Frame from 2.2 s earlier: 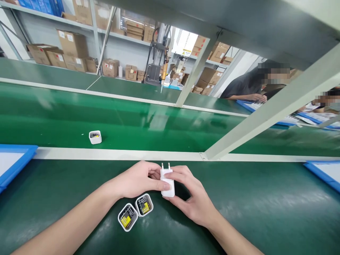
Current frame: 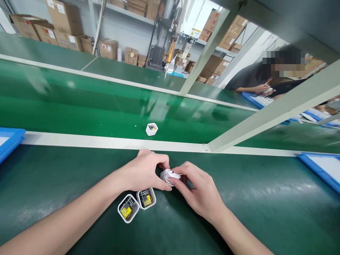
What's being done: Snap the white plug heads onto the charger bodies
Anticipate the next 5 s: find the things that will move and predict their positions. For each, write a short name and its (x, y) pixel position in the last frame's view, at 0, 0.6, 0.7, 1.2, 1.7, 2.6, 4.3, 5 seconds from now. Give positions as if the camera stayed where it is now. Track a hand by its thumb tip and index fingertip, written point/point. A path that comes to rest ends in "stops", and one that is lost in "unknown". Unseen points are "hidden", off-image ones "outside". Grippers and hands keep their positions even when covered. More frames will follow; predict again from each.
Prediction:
white charger body: (166, 178) (166, 177) (167, 179) (173, 183) (174, 181) (204, 132) stops
white charger body: (152, 129) (152, 129) (152, 129) (152, 129) (152, 129) (169, 160) (158, 186) (158, 186)
white plug head: (172, 175) (172, 175) (174, 178) (177, 169) (179, 167) (215, 128) stops
white plug head: hidden hidden hidden hidden hidden hidden outside (174, 160)
white plug head: hidden hidden hidden hidden hidden hidden outside (150, 165)
left hand: (172, 190)/(166, 175) (172, 192)/(166, 175) (173, 191)/(166, 174) (173, 176)/(173, 171) (177, 176)/(176, 171) (67, 121)/(64, 113) outside (153, 161)/(155, 160)
right hand: (172, 177)/(173, 177) (169, 176)/(172, 179) (168, 177)/(173, 181) (167, 185)/(169, 166) (173, 178)/(173, 168) (166, 162)/(166, 147) (172, 166)/(166, 158) (179, 161)/(175, 160)

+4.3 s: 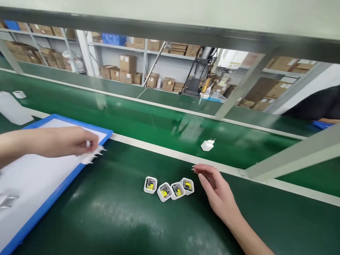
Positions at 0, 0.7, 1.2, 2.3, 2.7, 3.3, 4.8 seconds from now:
white charger body: (187, 186) (187, 186) (187, 186) (192, 189) (193, 188) (191, 187) (189, 151)
white plug head: (97, 150) (212, 167) (202, 168) (196, 165) (195, 168) (201, 176) (193, 145)
white plug head: (87, 158) (184, 168) (171, 172) stops
left hand: (100, 148)/(97, 152) (186, 166)/(187, 167) (192, 184)/(188, 174) (189, 194)/(183, 190) (189, 191)/(183, 190) (191, 193)/(182, 190) (185, 157)/(176, 153)
right hand: (201, 174)/(196, 169) (208, 173)/(204, 173) (202, 179)/(198, 183) (199, 189)/(196, 190) (202, 190)/(196, 193) (199, 189)/(198, 199) (204, 181)/(217, 161)

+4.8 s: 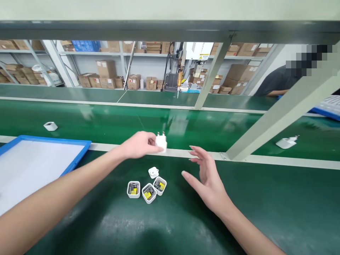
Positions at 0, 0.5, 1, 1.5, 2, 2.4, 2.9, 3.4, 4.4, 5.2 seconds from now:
white charger body: (159, 186) (159, 186) (159, 186) (164, 184) (168, 183) (177, 177) (172, 180) (170, 178) (169, 177) (174, 169)
white charger body: (161, 145) (137, 135) stops
white plug head: (161, 138) (135, 130) (135, 130) (135, 130) (135, 130) (135, 130) (135, 130) (135, 130) (135, 130) (170, 153)
white plug head: hidden hidden outside (178, 174) (183, 172) (184, 173) (177, 179) (175, 180) (177, 181) hidden
left hand: (164, 151)/(156, 150) (97, 142)/(101, 130) (9, 184)/(0, 182) (189, 183)/(182, 177) (173, 192)/(168, 185) (184, 186)/(175, 179) (177, 188)/(169, 185) (179, 187)/(168, 184) (175, 185)/(167, 184) (182, 182)/(172, 180)
right hand: (183, 172)/(192, 148) (183, 164)/(186, 150) (182, 160)/(185, 151) (182, 185)/(176, 174) (182, 167)/(182, 173) (185, 168)/(185, 172) (177, 179)/(177, 181) (175, 181)/(175, 182) (176, 181)/(178, 185) (178, 185)/(174, 174)

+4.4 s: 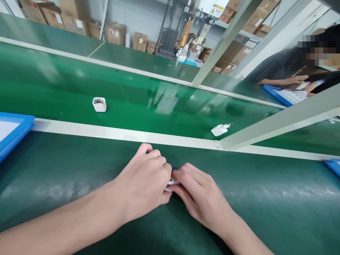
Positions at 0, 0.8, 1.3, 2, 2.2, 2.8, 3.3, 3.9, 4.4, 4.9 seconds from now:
white charger body: (168, 188) (202, 221) (151, 123) (146, 129) stops
white charger body: (99, 105) (99, 105) (128, 119) (172, 142) (185, 149) (156, 194) (152, 185) (154, 186) (156, 198) (160, 186)
white plug head: (224, 127) (186, 181) (147, 110) (149, 120) stops
white plug head: hidden hidden hidden hidden hidden outside outside outside (140, 184) (190, 174)
left hand: (168, 183)/(159, 184) (187, 198)/(168, 186) (146, 124)/(138, 118) (161, 119)/(163, 121) (174, 146)/(173, 143) outside outside outside (135, 200)/(132, 191) (165, 197)/(157, 184)
right hand: (172, 182)/(174, 187) (177, 193)/(177, 185) (182, 164)/(193, 139) (185, 158)/(188, 143) (173, 174)/(184, 146) (158, 193)/(153, 185) (155, 193)/(149, 175) (157, 193)/(149, 180) (169, 196)/(174, 184) (187, 174)/(187, 170)

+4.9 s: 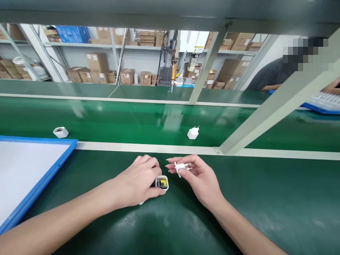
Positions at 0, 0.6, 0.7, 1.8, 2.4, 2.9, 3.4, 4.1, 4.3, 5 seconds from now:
white charger body: (162, 183) (171, 181) (169, 180) (171, 180) (169, 176) outside (45, 139) (133, 120) stops
white charger body: (61, 132) (61, 132) (61, 132) (61, 132) (61, 132) (61, 132) (61, 132) (143, 132) (153, 132) (159, 154)
white plug head: (181, 168) (177, 173) (175, 175) (173, 175) (173, 173) outside (42, 133) (132, 115) stops
white plug head: hidden hidden hidden hidden hidden hidden hidden outside outside (46, 148)
left hand: (166, 191)/(160, 183) (176, 185)/(172, 182) (174, 183)/(170, 183) (172, 180)/(168, 181) (176, 182)/(171, 178) (19, 161)/(14, 162) (79, 142)/(73, 142) (153, 134)/(151, 128) (155, 136)/(156, 134) (53, 154)/(56, 144)
right hand: (177, 166)/(178, 165) (173, 173)/(176, 174) (173, 174)/(173, 176) (170, 176)/(170, 176) (195, 155)/(192, 150) unknown

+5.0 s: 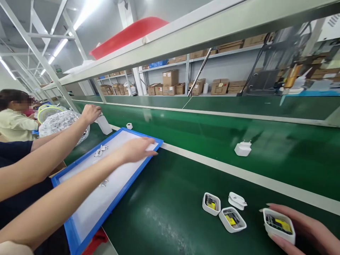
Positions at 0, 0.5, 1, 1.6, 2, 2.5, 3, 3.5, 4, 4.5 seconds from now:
white charger body: (262, 195) (274, 228) (285, 232) (282, 237) (282, 236) (281, 239) (294, 232) (302, 247) (229, 157) (224, 155)
white charger body: (129, 126) (129, 126) (129, 126) (129, 126) (129, 126) (129, 126) (129, 126) (129, 126) (129, 126) (187, 147)
white plug head: (151, 147) (150, 149) (333, 239) (298, 234) (294, 232) (286, 232) (292, 214) (299, 224) (230, 151) (225, 150)
left hand: (156, 153)/(155, 146) (157, 156)/(154, 152) outside/(307, 215) (285, 250)/(277, 242) (282, 244)/(269, 238) (276, 240)/(264, 234) (314, 253)/(294, 223) outside/(299, 223) (235, 166)/(229, 159) (192, 148)/(192, 144)

